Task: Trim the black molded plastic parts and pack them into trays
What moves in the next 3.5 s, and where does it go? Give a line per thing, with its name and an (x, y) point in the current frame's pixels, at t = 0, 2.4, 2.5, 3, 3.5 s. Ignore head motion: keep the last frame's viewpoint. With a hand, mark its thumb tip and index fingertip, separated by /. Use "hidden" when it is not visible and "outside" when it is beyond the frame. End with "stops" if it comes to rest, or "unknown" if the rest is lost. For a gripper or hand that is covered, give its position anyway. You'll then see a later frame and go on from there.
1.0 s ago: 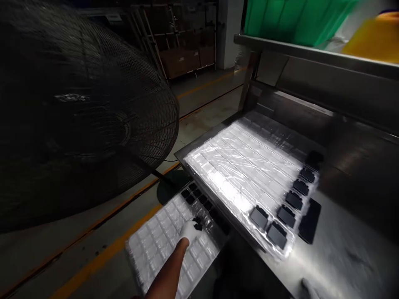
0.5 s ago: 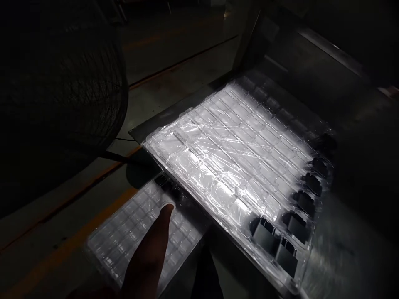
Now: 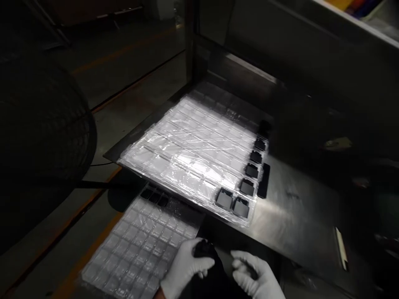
black rectangular plastic part: (204, 250) outside outside outside outside
left hand: (213, 258)/(212, 251) outside outside outside outside

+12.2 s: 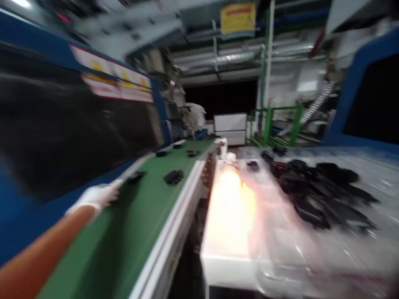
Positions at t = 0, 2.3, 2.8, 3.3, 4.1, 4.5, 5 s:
black rounded plastic part: (134, 178) hidden hidden hidden outside hidden hidden

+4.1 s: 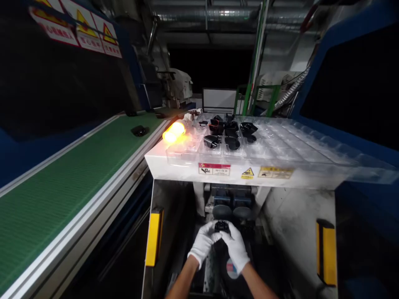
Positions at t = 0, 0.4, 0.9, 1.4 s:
right hand: (221, 227)/(221, 221) (205, 219)/(212, 228) (198, 279)/(192, 280) outside

